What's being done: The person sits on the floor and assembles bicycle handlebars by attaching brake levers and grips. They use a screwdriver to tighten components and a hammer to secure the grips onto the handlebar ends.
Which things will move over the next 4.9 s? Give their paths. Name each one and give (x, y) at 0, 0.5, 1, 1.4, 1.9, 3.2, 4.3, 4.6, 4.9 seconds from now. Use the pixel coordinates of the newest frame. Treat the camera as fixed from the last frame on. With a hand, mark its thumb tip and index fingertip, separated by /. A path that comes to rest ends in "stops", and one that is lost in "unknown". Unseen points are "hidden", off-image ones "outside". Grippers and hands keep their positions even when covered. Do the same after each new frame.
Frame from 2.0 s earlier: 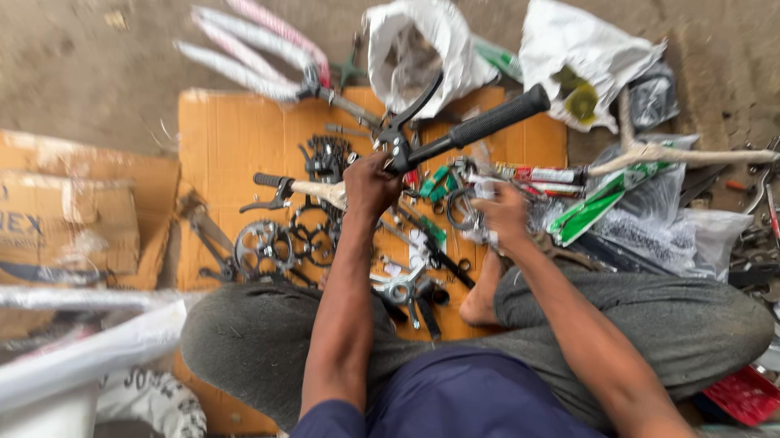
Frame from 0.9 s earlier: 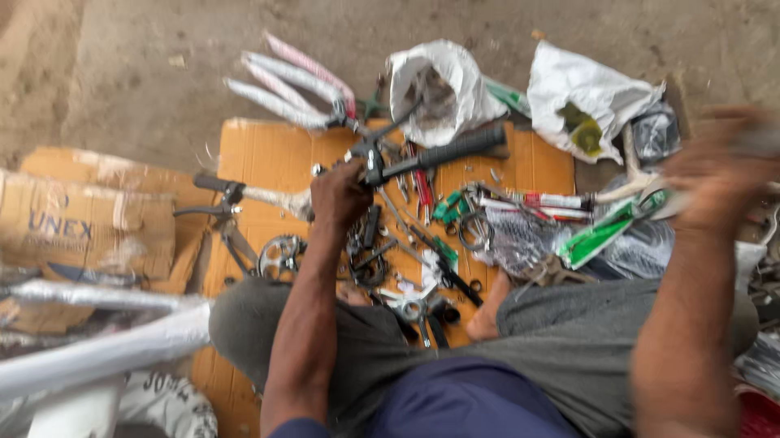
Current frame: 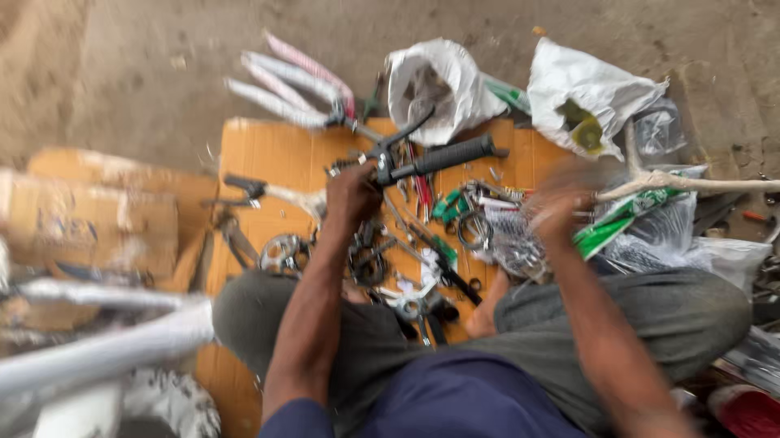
wrapped handlebar with black grips and brake levers: (323, 204) (314, 211) (320, 214) (319, 217) (313, 221) (315, 219) (393, 197) (394, 171) (403, 155)
large flat steel spanner: hidden (492, 182) (550, 181) (468, 181) (531, 168) (461, 184) (429, 245) stops
left hand: (371, 185)/(376, 177) (367, 191)/(364, 191) (371, 193)/(369, 183) (369, 193)/(368, 189) (369, 194)/(363, 191) (371, 207)/(368, 200) (409, 190)/(398, 193) (402, 176)/(397, 174) (369, 147)/(354, 138)
right hand: (523, 193)/(515, 190) (506, 204)/(501, 190) (495, 195)/(493, 188) (474, 207)/(474, 207) (512, 170)/(506, 165) (479, 206)/(477, 203) (429, 198)/(395, 243) (421, 190)/(409, 204) (415, 184)/(421, 182)

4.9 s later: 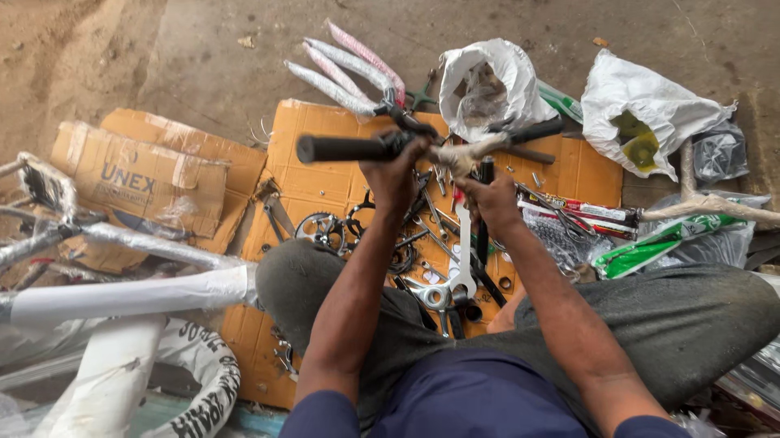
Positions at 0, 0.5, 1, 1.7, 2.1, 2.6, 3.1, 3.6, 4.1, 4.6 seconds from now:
wrapped handlebar with black grips and brake levers: (453, 156) (508, 139) (498, 183) (497, 169) (493, 177) (481, 173) (486, 172) (485, 168) (459, 177) (430, 208)
left hand: (423, 143)/(409, 133) (378, 130)/(415, 134) (452, 169)/(439, 157) (424, 209)/(420, 210) (417, 202)/(409, 203) (411, 207)/(404, 212) (412, 222)/(416, 218) (414, 201)/(407, 202) (395, 223)/(386, 223) (277, 162)/(273, 167)
right hand: (460, 186)/(465, 184) (516, 180)/(506, 157) (517, 170)/(493, 191) (518, 169)/(503, 183) (510, 158)/(491, 177) (495, 156)/(482, 177) (501, 163)/(492, 173) (508, 148)/(493, 160) (477, 161)/(461, 172) (442, 199)/(437, 200)

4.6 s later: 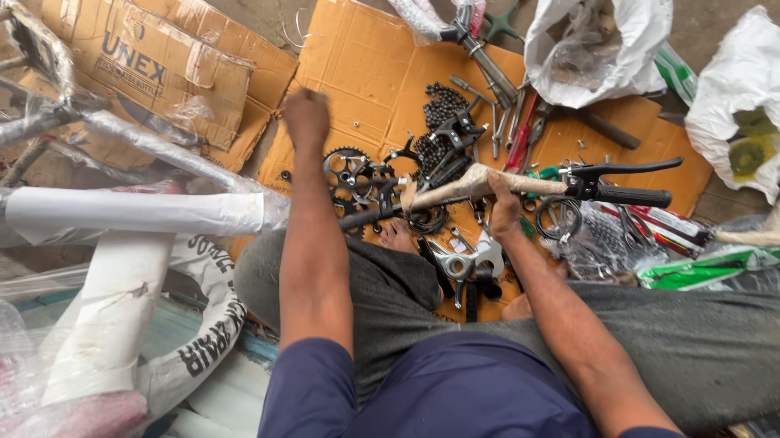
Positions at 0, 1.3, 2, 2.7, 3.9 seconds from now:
wrapped handlebar with black grips and brake levers: (478, 180) (487, 192) (511, 191) (509, 208) (495, 207)
left hand: (321, 89)/(314, 94) (544, 142)/(546, 139) (517, 138)/(526, 140) (571, 188)/(574, 173) (554, 162)/(550, 176)
right hand: (495, 174)/(488, 172) (488, 190)/(483, 194) (587, 181)/(557, 179) (608, 161)/(608, 162) (608, 160)/(609, 161)

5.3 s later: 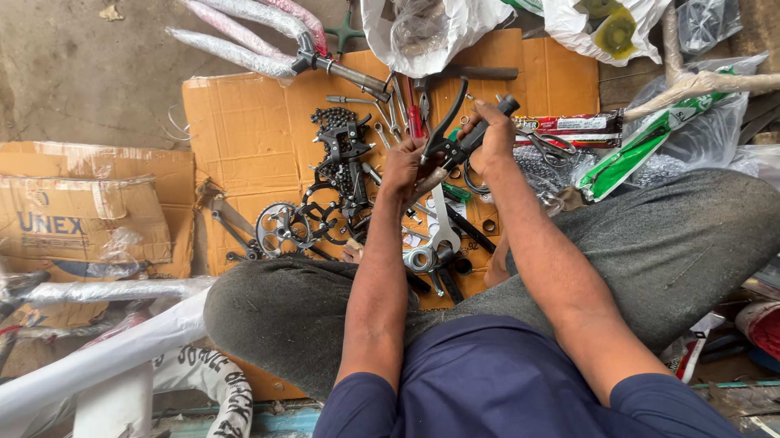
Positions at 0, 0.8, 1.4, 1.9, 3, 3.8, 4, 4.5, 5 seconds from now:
wrapped handlebar with black grips and brake levers: (408, 200) (416, 196) (415, 195) (411, 197) (408, 198) (393, 202) (391, 205) (395, 201) (398, 200)
green-handled screwdriver: hidden hidden hidden hidden hidden (445, 201) (484, 196) (492, 176) (495, 174)
left hand: (427, 143)/(433, 143) (442, 154)/(445, 147) (426, 143)/(437, 147) (457, 145)/(448, 154) (451, 158)/(443, 151) (452, 148)/(439, 141) (454, 148)/(438, 137) (456, 148)/(443, 138) (459, 146)/(445, 138)
right hand: (479, 100)/(479, 107) (479, 104)/(482, 108) (476, 105)/(478, 105) (471, 105)/(475, 103) (467, 101)/(464, 113) (455, 213)/(455, 204) (492, 211)/(493, 193) (505, 201)/(504, 184) (501, 181)/(505, 171)

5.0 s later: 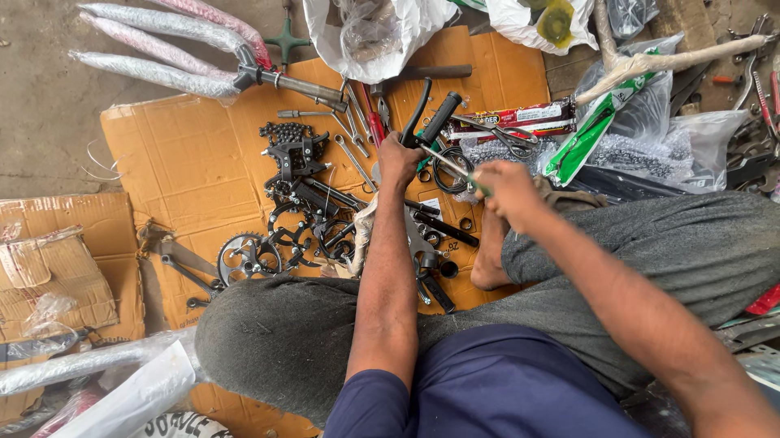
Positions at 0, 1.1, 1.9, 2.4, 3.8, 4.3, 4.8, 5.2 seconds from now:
wrapped handlebar with black grips and brake levers: (372, 213) (369, 216) (369, 216) (365, 217) (364, 221) (364, 223) (361, 224) (357, 233)
green-handled screwdriver: (466, 174) (465, 174) (470, 171) (463, 173) (458, 189) (459, 183) (453, 189) (454, 191)
left hand: (424, 152)/(409, 145) (424, 154)/(409, 148) (424, 156)/(408, 149) (423, 165)/(409, 157) (421, 168)/(401, 159) (422, 165)/(409, 158) (418, 169)/(406, 154) (419, 172)/(402, 159)
right hand: (473, 180)/(474, 170) (478, 179)/(482, 169) (478, 180)/(482, 169) (478, 193)/(477, 189) (460, 204)/(460, 188) (468, 204)/(467, 188) (473, 208)/(455, 191) (462, 208)/(457, 186)

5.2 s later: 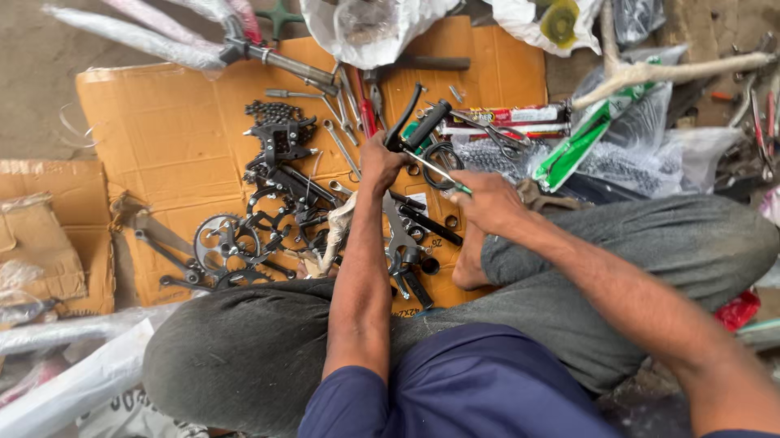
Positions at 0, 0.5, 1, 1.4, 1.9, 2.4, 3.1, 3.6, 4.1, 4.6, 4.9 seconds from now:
wrapped handlebar with black grips and brake levers: (346, 213) (348, 210) (356, 206) (358, 210) (356, 202) (355, 205) (338, 195) (344, 147) (365, 106) (364, 99) (367, 92)
green-handled screwdriver: (447, 178) (446, 172) (452, 167) (454, 165) (456, 154) (425, 153) (316, 172) (368, 86) (397, 126) (350, 108) (345, 101)
left hand: (414, 157)/(398, 143) (409, 148)/(392, 138) (411, 144)/(400, 136) (414, 145)/(399, 139) (405, 146)/(389, 134) (364, 246)/(366, 250) (315, 231)/(313, 225) (248, 174)/(253, 168) (296, 107)/(268, 95) (319, 90)/(295, 76) (318, 87)/(296, 77)
right hand: (454, 196)/(451, 173) (459, 191)/(457, 171) (462, 186)/(462, 171) (469, 178)/(464, 165) (467, 170)/(469, 162) (434, 174)/(430, 158) (327, 185)/(335, 183) (364, 104)/(371, 90) (419, 149)/(413, 122) (395, 123)/(367, 106) (387, 112)/(367, 103)

